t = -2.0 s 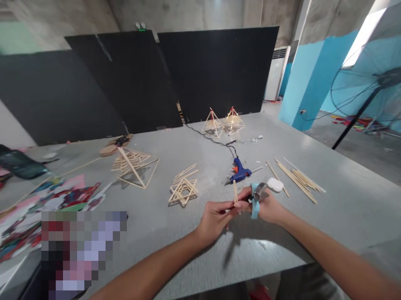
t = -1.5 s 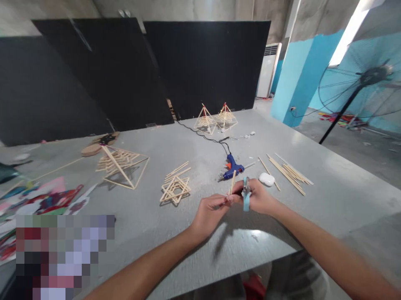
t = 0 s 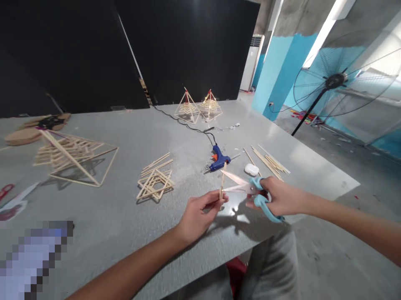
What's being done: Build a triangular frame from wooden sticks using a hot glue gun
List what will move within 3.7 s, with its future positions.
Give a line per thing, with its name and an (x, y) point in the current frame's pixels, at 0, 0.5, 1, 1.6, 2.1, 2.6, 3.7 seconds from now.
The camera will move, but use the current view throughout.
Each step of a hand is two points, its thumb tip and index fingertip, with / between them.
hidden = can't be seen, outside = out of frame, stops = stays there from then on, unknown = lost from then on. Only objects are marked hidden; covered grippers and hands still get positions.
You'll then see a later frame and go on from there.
scissors with light blue handles: (252, 188) (246, 196) (246, 202) (246, 204) stops
pair of thin wooden sticks: (221, 190) (229, 196) (226, 204) (229, 204) (231, 205) stops
left hand: (222, 202)/(227, 199) (224, 207)/(231, 204) (221, 212)/(232, 211) (221, 217)/(230, 214) (223, 219)/(231, 215) (223, 220)/(233, 215) (223, 219)/(233, 219)
right hand: (247, 204)/(264, 202) (256, 208)/(264, 204) (261, 209)/(265, 206) (255, 213)/(258, 203) (255, 218)/(255, 204) (257, 217)/(261, 206) (257, 215)/(250, 197)

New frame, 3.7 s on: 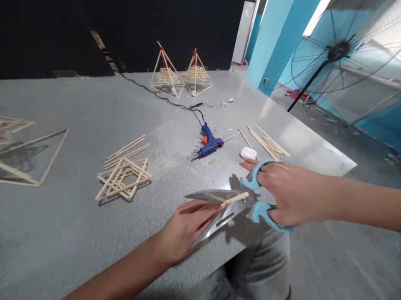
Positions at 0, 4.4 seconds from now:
left hand: (217, 222)/(229, 218) (203, 215)/(219, 215)

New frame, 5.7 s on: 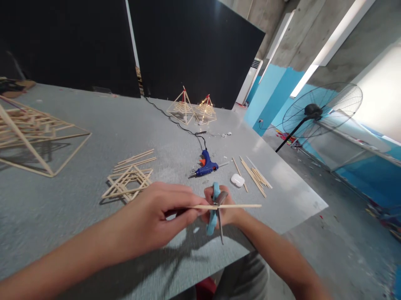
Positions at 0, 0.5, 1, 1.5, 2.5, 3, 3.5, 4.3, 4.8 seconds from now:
scissors with light blue handles: (217, 208) (220, 211) (218, 215) (219, 213) (220, 210) (220, 217) (224, 203) (231, 179) (222, 182)
pair of thin wooden sticks: (214, 207) (215, 214) (213, 218) (212, 219) (212, 216) (219, 221) (220, 221) (198, 194) (192, 196)
left hand: (202, 207)/(209, 217) (202, 213)/(213, 213) (200, 215)/(212, 218) (201, 216)/(208, 224) (202, 213)/(213, 218) (214, 221)/(206, 250) (219, 213)/(207, 238) (193, 201)/(197, 203) (185, 204)/(188, 201)

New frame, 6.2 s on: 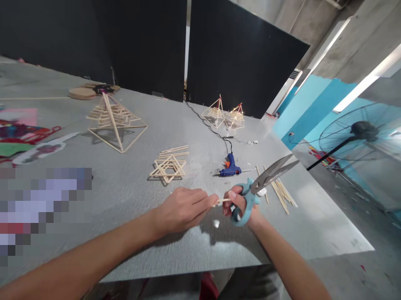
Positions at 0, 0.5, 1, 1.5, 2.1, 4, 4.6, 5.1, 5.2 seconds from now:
scissors with light blue handles: (254, 189) (251, 179) (240, 185) (243, 179) (241, 190) (288, 177) (284, 162) (237, 188) (236, 190)
pair of thin wooden sticks: (219, 201) (212, 205) (208, 198) (203, 195) (208, 198) hidden (212, 196) (197, 181) (196, 182)
left hand: (210, 205)/(216, 203) (212, 202)/(218, 204) (220, 197)/(223, 208) (216, 193)/(210, 207) (217, 201)/(210, 211) unknown
right hand: (228, 192)/(228, 206) (235, 178)/(234, 194) (222, 188)/(223, 202) (227, 180)/(225, 192) (224, 197)/(227, 195) (270, 176)/(273, 172) (274, 164)/(277, 162) (224, 192)/(225, 193) (224, 196)/(225, 197)

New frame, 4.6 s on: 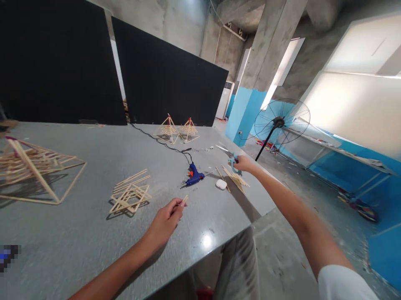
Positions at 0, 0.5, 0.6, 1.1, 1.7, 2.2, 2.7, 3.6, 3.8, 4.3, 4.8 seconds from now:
scissors with light blue handles: (231, 157) (202, 189) (202, 191) (194, 203) (194, 202) (195, 202) (197, 202) (198, 204) (197, 200) (196, 205) (197, 203)
pair of thin wooden sticks: (182, 203) (165, 196) (164, 196) (169, 199) (172, 200) (172, 200) (173, 202) (174, 209) (179, 210) (171, 203) (172, 207)
left hand: (187, 202)/(185, 208) (172, 190)/(167, 196) (174, 192)/(168, 198) (175, 197)/(173, 200) (176, 200)/(177, 199) (176, 199)/(177, 199) (174, 203)/(179, 199) (175, 211)/(180, 203) (177, 212)/(181, 205) (172, 202)/(177, 197) (175, 204)/(178, 201)
right hand: (225, 161)/(228, 159) (192, 197)/(194, 197) (193, 200)/(194, 200) (195, 210)/(196, 212) (194, 210)/(195, 211) (192, 209)/(199, 210) (203, 205)/(206, 203) (203, 207)/(204, 208) (202, 204)/(205, 206) (202, 208)/(206, 204) (201, 207)/(204, 207)

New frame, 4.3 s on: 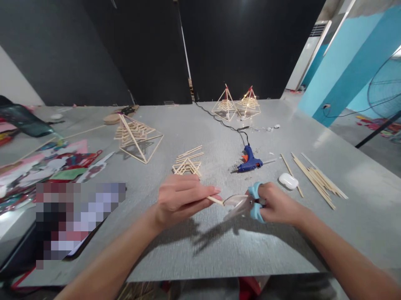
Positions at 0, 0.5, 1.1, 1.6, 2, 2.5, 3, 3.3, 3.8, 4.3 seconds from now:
scissors with light blue handles: (249, 202) (249, 199) (249, 203) (249, 202) (249, 201) (250, 200) (250, 199) (258, 180) (251, 187) (237, 169)
pair of thin wooden sticks: (214, 199) (215, 204) (216, 209) (215, 207) (213, 206) (213, 206) (216, 210) (219, 202) (231, 201) (210, 183)
left hand: (216, 198)/(222, 193) (219, 201)/(223, 198) (220, 205)/(225, 204) (216, 206)/(222, 195) (215, 208)/(223, 193) (216, 209)/(224, 192) (217, 212)/(227, 194) (220, 203)/(226, 207) (252, 222)/(237, 202) unknown
right hand: (256, 209)/(263, 206) (255, 206)/(259, 208) (256, 209)/(254, 212) unknown

